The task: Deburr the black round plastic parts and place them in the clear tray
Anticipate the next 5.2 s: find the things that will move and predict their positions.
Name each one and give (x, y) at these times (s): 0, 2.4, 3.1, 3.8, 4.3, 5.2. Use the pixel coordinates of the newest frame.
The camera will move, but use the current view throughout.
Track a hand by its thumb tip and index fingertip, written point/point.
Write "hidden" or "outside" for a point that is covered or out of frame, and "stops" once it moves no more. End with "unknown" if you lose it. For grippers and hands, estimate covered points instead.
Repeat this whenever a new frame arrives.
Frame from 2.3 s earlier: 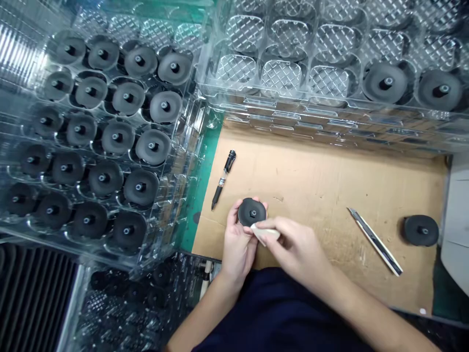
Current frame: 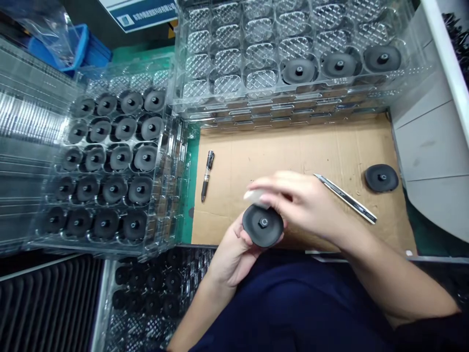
black round plastic part: (263, 224) (256, 245) (245, 220) (241, 212) (250, 233) (257, 235)
white wedge-shaped sponge: (256, 198) (235, 224) (281, 213) (282, 201) (283, 190) (235, 215)
left hand: (263, 234)/(264, 208) (242, 232)/(260, 208) (226, 229)/(243, 198) (240, 218)/(241, 197) (229, 237)/(255, 205) (243, 230)/(259, 213)
right hand: (266, 201)/(250, 197) (268, 224)/(243, 221) (282, 208)/(274, 205) (250, 234)/(231, 224) (288, 193)/(275, 185) (258, 223)/(238, 216)

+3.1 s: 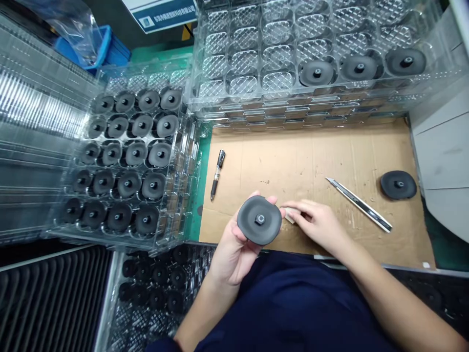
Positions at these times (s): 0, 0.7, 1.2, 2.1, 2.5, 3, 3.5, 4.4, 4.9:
black round plastic part: (259, 219) (255, 211) (266, 232) (270, 235) (267, 226) (244, 202) (265, 207) (260, 209) (262, 229)
white wedge-shaped sponge: (291, 214) (294, 204) (298, 192) (263, 221) (293, 212) (302, 212) (327, 212) (306, 198) (305, 211)
left hand: (242, 227)/(257, 197) (254, 216)/(254, 196) (246, 235)/(269, 204) (258, 229)/(272, 213) (246, 228)/(266, 203) (251, 207)/(237, 179) (257, 212)/(259, 184) (244, 218)/(253, 186) (239, 242)/(257, 200)
right hand: (293, 209)/(284, 206) (266, 233)/(246, 223) (302, 194)/(289, 185) (276, 222)/(255, 215) (298, 211)/(288, 206) (253, 249)/(241, 250) (305, 225)/(294, 204) (303, 196)/(296, 186) (303, 201)/(296, 190)

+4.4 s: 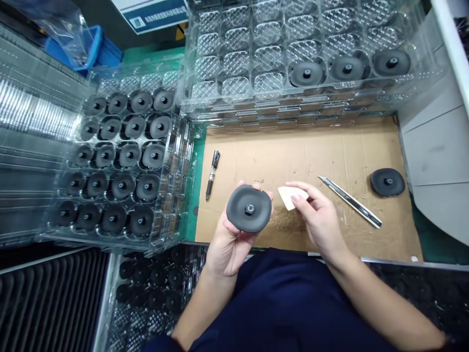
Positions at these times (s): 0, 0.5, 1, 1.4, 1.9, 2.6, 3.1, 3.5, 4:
black round plastic part: (249, 208) (250, 228) (272, 282) (267, 254) (254, 242) (260, 220) (257, 213) stops
white wedge-shaped sponge: (291, 197) (290, 210) (280, 247) hidden (275, 214) (283, 209) stops
silver utility knife: (351, 201) (351, 201) (351, 201) (351, 201) (351, 201) (342, 199) (315, 230) stops
left hand: (233, 217)/(243, 186) (227, 241)/(246, 199) (274, 274)/(289, 250) (252, 265)/(268, 227) (222, 242)/(259, 212) (282, 235)/(224, 197) (280, 226)/(232, 207) (281, 226)/(233, 207) (281, 226)/(236, 205)
right hand: (293, 194)/(287, 185) (294, 200)/(287, 188) (283, 281)/(253, 278) (282, 234)/(260, 234) (287, 200)/(278, 189) (333, 191)/(332, 183) (308, 233)/(297, 220) stops

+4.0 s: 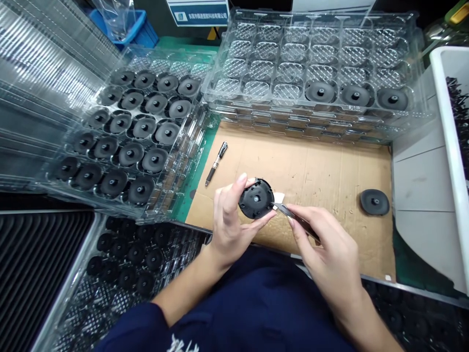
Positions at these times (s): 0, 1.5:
black round plastic part: (256, 198) (278, 208)
silver utility knife: (302, 223) (355, 215)
left hand: (272, 217)/(241, 180) (263, 204)/(269, 213)
right hand: (294, 226)/(287, 210) (291, 209)/(293, 223)

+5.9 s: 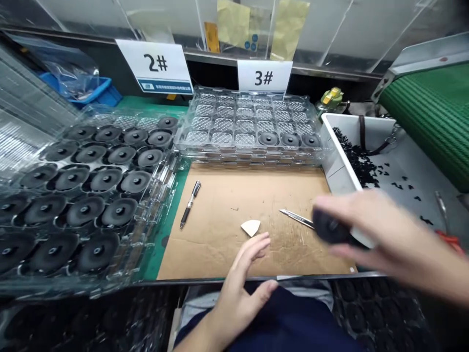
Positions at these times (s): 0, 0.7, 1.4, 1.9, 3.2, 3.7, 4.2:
black round plastic part: (331, 225) (219, 234) (222, 225) (222, 224) (230, 226) (244, 236) hidden
white wedge-shaped sponge: (251, 228) (248, 221) (227, 217) (224, 223) (226, 217) (256, 222) (238, 219)
left hand: (273, 285)/(269, 243) (214, 241)/(214, 225) (223, 231)/(215, 221) (222, 230)/(215, 220) (235, 234)/(230, 219) (246, 238)/(242, 218) (252, 237)/(254, 225)
right hand: (319, 265)/(300, 223) (251, 235)/(245, 222) (232, 227)/(228, 230) (232, 224)/(229, 228) (234, 231)/(222, 228) (258, 236)/(246, 233) (251, 227)/(236, 231)

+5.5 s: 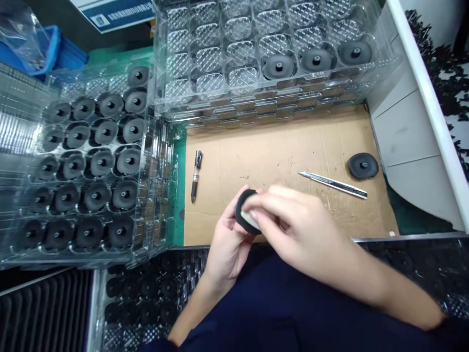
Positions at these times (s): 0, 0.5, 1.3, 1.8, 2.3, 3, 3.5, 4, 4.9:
black round plastic part: (248, 210) (249, 218) (253, 235) (245, 233) (238, 230) (239, 210) (249, 226) (256, 238) (247, 225)
white wedge-shaped sponge: (250, 218) (231, 226) (278, 206) (222, 241) (261, 189) (265, 208) (268, 226) (234, 223) (282, 220)
right hand: (253, 221)/(239, 220) (259, 227)/(238, 231) (283, 208)/(275, 205) (253, 231)/(237, 232) (266, 196)/(256, 192) (238, 242)/(225, 236) (274, 229)/(260, 223) (263, 226)/(242, 226) (285, 219)/(276, 205)

